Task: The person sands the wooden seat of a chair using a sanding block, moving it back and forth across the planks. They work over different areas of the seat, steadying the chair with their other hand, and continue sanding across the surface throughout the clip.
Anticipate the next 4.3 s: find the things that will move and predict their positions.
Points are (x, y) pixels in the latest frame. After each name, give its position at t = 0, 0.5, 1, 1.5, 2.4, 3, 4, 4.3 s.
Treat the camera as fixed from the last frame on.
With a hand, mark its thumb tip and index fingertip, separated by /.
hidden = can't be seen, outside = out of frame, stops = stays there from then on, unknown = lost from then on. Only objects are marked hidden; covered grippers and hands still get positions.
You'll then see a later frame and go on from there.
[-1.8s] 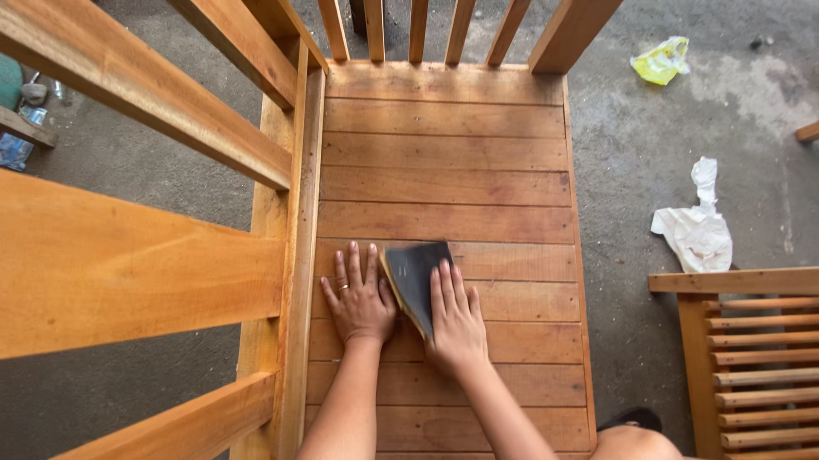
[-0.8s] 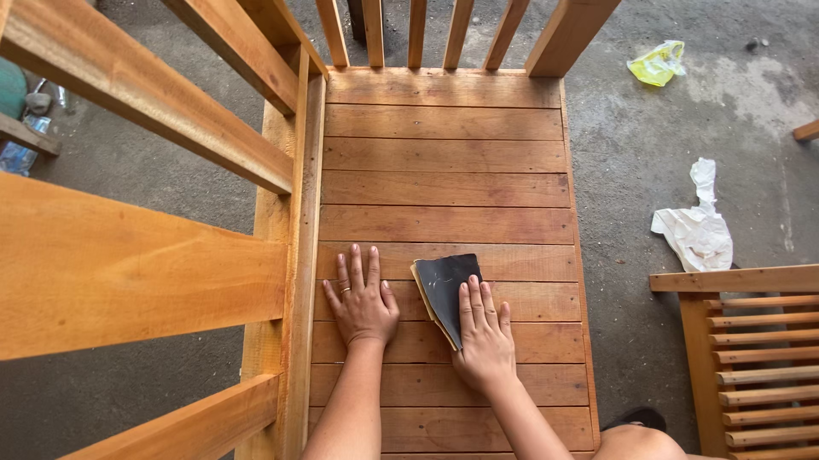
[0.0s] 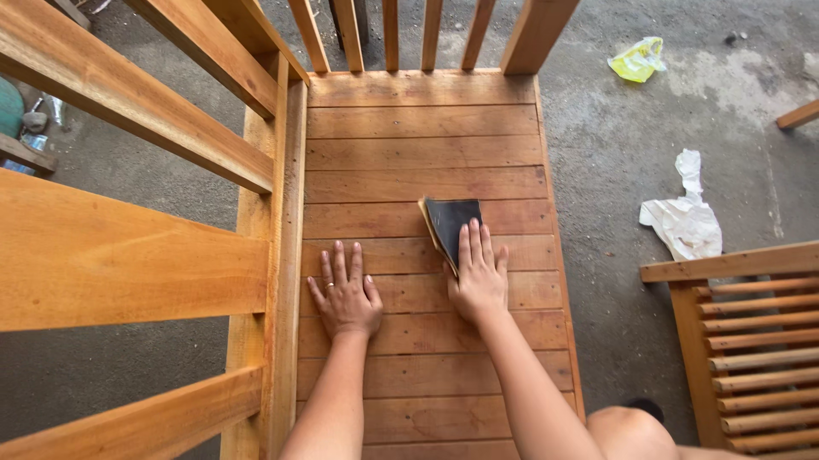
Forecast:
black folded sandpaper pad: (452, 227) (466, 220) (474, 218) (490, 221) (519, 199) (519, 251) (521, 262) (526, 223)
left hand: (367, 282)/(354, 245) (397, 261)/(356, 241) stops
right hand: (448, 264)/(468, 225) (460, 259)/(482, 221) (470, 256)/(490, 221) (482, 261)/(507, 224) (504, 242)/(530, 209) (512, 294)/(538, 257) (511, 307)/(539, 268) (511, 267)/(545, 235)

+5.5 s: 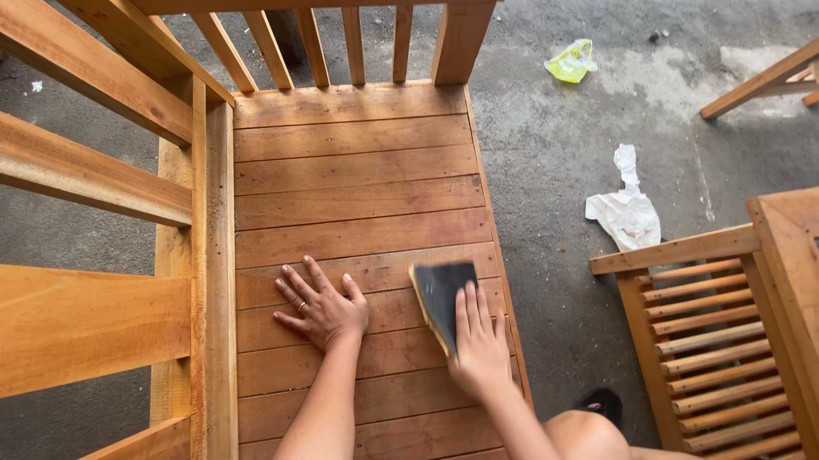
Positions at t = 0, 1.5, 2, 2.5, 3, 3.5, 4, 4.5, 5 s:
black folded sandpaper pad: (443, 294) (398, 287) (406, 242) (383, 282) (535, 245) (420, 255) (340, 269) (284, 265) (294, 225)
left hand: (346, 278)/(303, 256) (347, 279)/(306, 258) (347, 277)/(306, 256) (341, 275)/(305, 254) (339, 270)/(301, 251) (421, 304)/(402, 254) (358, 298)/(341, 258) (303, 301)/(269, 258) (310, 260)/(280, 215)
right hand: (452, 335)/(465, 290) (415, 333)/(421, 280) (423, 292)/(427, 241) (403, 327)/(392, 283) (539, 250)/(518, 235) (423, 276)/(408, 281) (348, 305)/(341, 264) (358, 301)/(368, 257) (359, 309)/(370, 262)

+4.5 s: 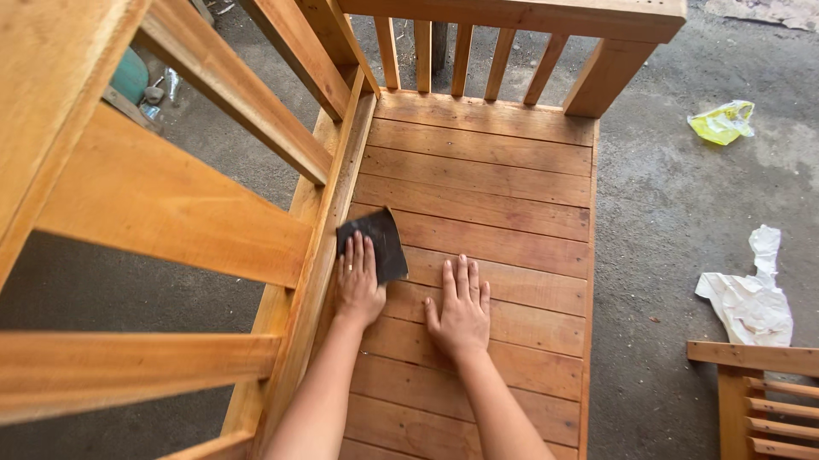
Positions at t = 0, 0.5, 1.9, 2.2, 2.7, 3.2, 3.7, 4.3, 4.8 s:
black folded sandpaper pad: (374, 245) (394, 213) (381, 242) (390, 158) (389, 175) (390, 249) (387, 260) (376, 237) (372, 234)
left hand: (380, 282)/(364, 235) (397, 248)/(385, 200) (378, 272)/(371, 228) (394, 191)/(378, 153) (389, 200)/(374, 161) (378, 284)/(383, 238) (406, 262)/(363, 224) (403, 219)/(357, 199) (408, 232)/(365, 202)

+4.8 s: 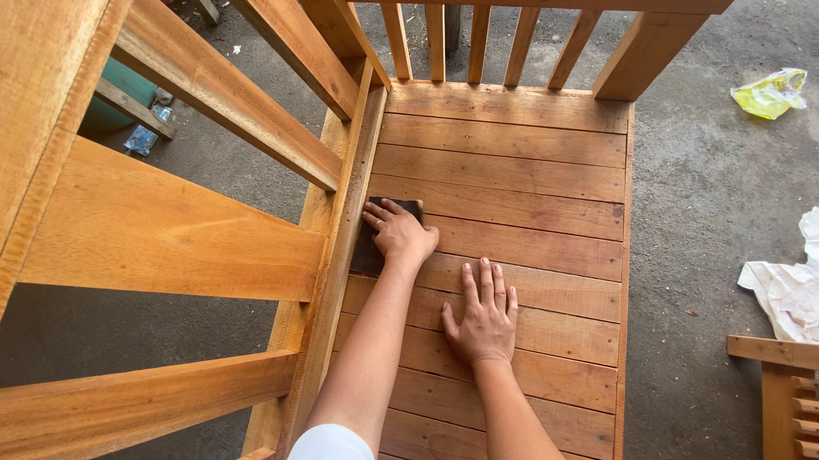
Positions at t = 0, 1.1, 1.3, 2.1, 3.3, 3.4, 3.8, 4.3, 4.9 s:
black folded sandpaper pad: (388, 233) (387, 212) (389, 170) (390, 168) (497, 185) (639, 202) (419, 134) outside (437, 189)
left hand: (425, 230)/(379, 200) (391, 188)/(380, 176) (390, 144)/(381, 139) (397, 149)/(386, 130) (556, 189)/(558, 157) (686, 209)/(718, 173) (432, 156)/(417, 115) outside (474, 213)/(468, 184)

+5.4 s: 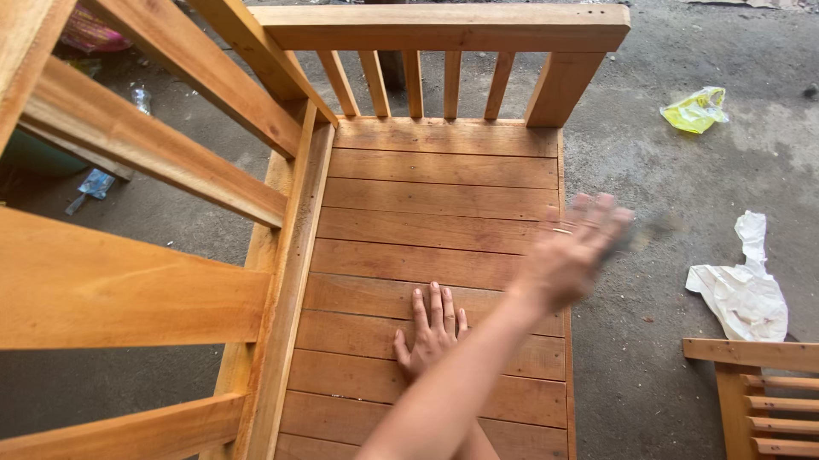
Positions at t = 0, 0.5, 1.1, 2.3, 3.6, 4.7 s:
black folded sandpaper pad: (621, 240) (448, 267) (448, 267) (473, 311) (474, 292) (425, 287)
left hand: (588, 248)/(623, 211) (397, 285)/(369, 254) (396, 302)/(374, 265) (400, 306)/(379, 267) (400, 307)/(378, 268) (410, 319)/(386, 274)
right hand: (400, 327)/(418, 288) (409, 329)/(432, 304) (413, 329)/(437, 303) (466, 333)/(456, 292) (505, 265)/(500, 258) (411, 308)/(392, 265)

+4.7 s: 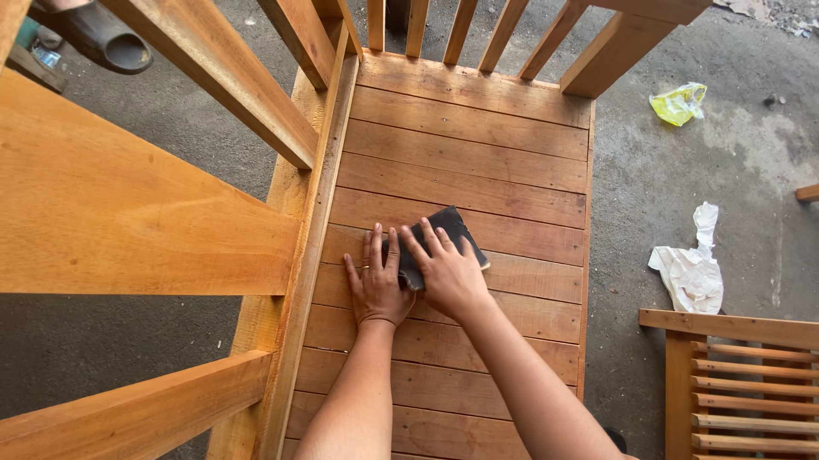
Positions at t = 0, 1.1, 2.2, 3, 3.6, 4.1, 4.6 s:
black folded sandpaper pad: (442, 248) (463, 237) (470, 229) (471, 326) (465, 318) (458, 280) (452, 246)
left hand: (413, 280)/(392, 232) (405, 267)/(388, 228) (406, 267)/(389, 227) (404, 270)/(386, 229) (393, 269)/(377, 231) (382, 266)/(375, 231) (385, 264)/(377, 229)
right hand: (423, 269)/(406, 223) (420, 235)/(430, 202) (417, 228)/(436, 191) (422, 329)/(433, 290) (417, 321)/(427, 279) (571, 296)/(589, 271) (416, 261)/(414, 226)

